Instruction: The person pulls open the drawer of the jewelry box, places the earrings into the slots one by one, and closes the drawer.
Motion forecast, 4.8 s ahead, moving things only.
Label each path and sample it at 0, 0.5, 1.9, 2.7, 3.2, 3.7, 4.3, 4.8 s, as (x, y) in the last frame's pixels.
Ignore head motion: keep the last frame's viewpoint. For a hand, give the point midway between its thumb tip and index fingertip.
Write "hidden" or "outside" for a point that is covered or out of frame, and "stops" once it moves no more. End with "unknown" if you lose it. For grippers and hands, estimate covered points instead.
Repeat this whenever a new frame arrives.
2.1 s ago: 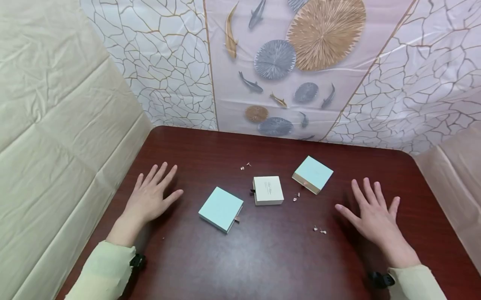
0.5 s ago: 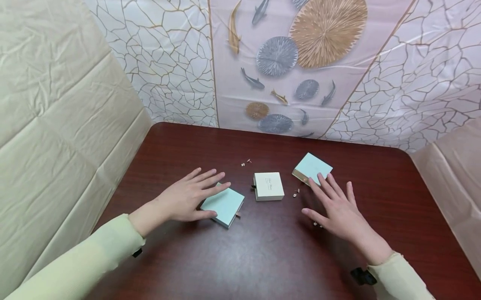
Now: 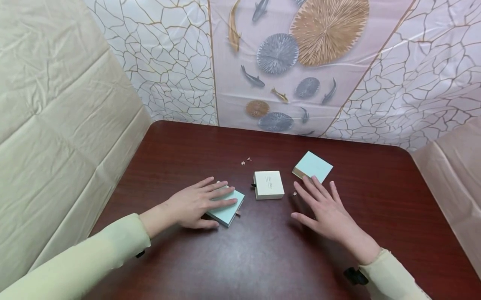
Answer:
mint green drawer jewelry box: (225, 206) (225, 205) (220, 196) (213, 181) (211, 175) (209, 172) stops
left hand: (232, 211) (234, 216) (231, 206) (226, 189) (223, 182) (222, 179) (221, 176) (220, 175)
right hand: (297, 198) (289, 201) (259, 206) (250, 196) (245, 187) (239, 179) (236, 173) (236, 172)

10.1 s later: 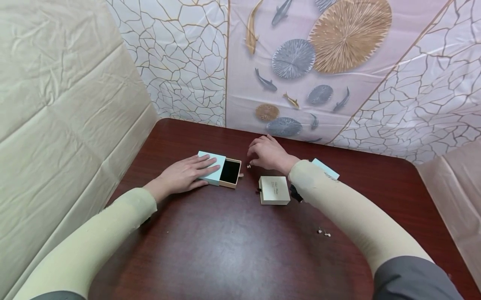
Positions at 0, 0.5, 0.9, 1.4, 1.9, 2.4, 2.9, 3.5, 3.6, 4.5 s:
small white stud earring: (249, 167) (249, 167) hidden hidden hidden (246, 159) (240, 158) (234, 165) stops
right hand: (255, 161) (255, 168) (255, 168) (256, 168) (256, 166) (253, 158) (247, 156) (241, 163) stops

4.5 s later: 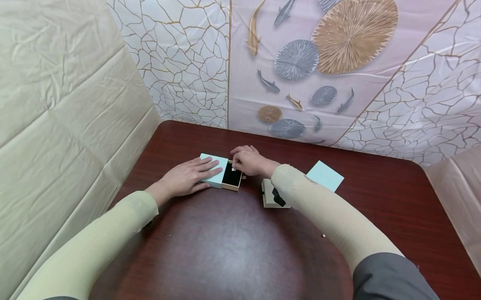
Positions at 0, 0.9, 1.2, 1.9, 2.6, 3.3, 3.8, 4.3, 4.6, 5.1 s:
right hand: (240, 167) (239, 168) (238, 168) (240, 172) (239, 171) (247, 163) (259, 161) (264, 164) stops

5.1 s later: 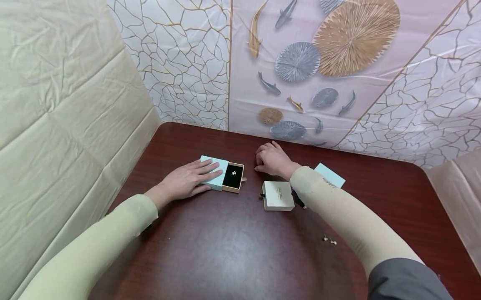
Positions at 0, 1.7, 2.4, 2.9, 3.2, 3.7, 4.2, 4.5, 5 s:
small white stud earring: hidden hidden (252, 164) (247, 165) (243, 168) (237, 175) (234, 177) stops
right hand: (264, 169) (265, 168) (259, 163) (253, 164) (249, 166) (243, 173) (241, 176) stops

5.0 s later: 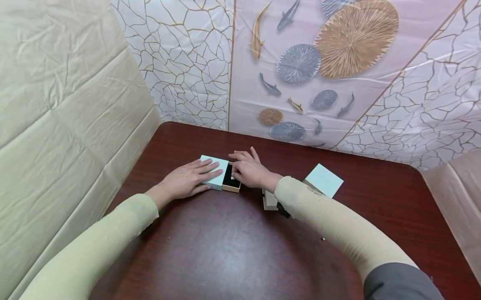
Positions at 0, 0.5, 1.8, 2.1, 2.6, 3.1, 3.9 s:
right hand: (239, 176) (241, 177) (252, 176) (254, 178) (252, 180) (250, 182) (246, 180)

